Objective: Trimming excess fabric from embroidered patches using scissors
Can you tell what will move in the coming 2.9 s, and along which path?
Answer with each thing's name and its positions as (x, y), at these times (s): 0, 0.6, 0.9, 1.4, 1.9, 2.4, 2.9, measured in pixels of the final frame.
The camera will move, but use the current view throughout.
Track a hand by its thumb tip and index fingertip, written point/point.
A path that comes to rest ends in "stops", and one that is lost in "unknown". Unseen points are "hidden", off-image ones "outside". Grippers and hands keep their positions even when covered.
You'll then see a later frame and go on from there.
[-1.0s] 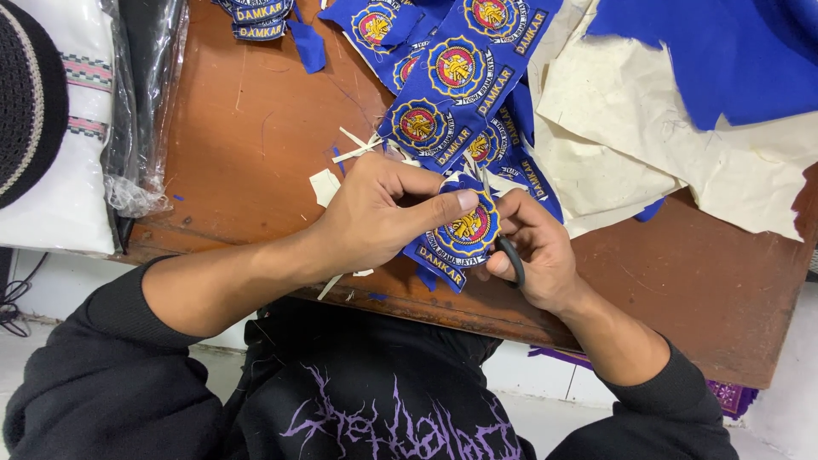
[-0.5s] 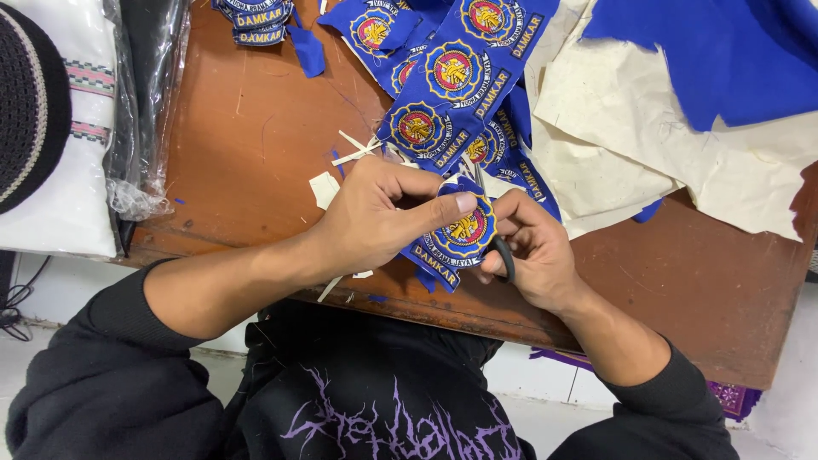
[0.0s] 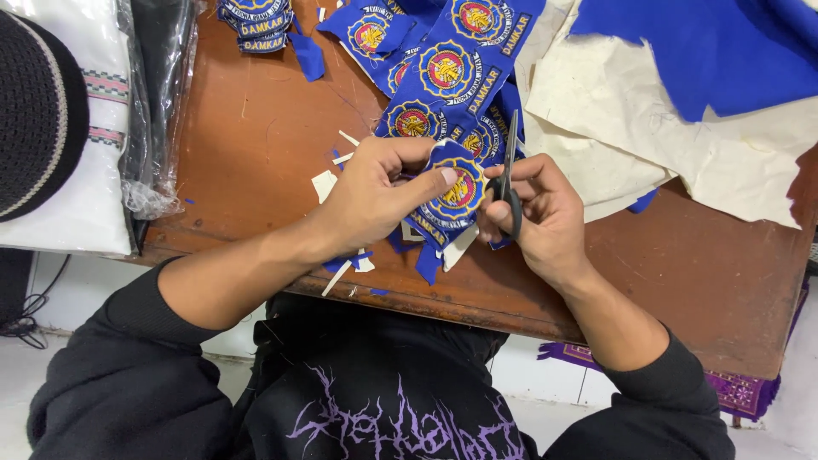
blue embroidered DAMKAR patch: (454, 192) (455, 165) (463, 164) (474, 177) (476, 204) (472, 177) (477, 175)
black-handled scissors: (507, 181) (529, 159) (502, 161) (536, 137) (533, 153) (547, 157) (561, 165)
left hand: (455, 170)/(468, 178) (440, 179)/(468, 154) (450, 183)/(467, 147) (467, 200)/(472, 159) (461, 195)/(470, 189) (481, 186)/(475, 176) (486, 209)/(478, 216)
right hand: (488, 206)/(491, 173) (513, 184)/(507, 144) (494, 190)/(505, 151) (545, 171)/(548, 151) (500, 180)/(535, 146) (509, 178)/(543, 150) (518, 182)/(556, 161)

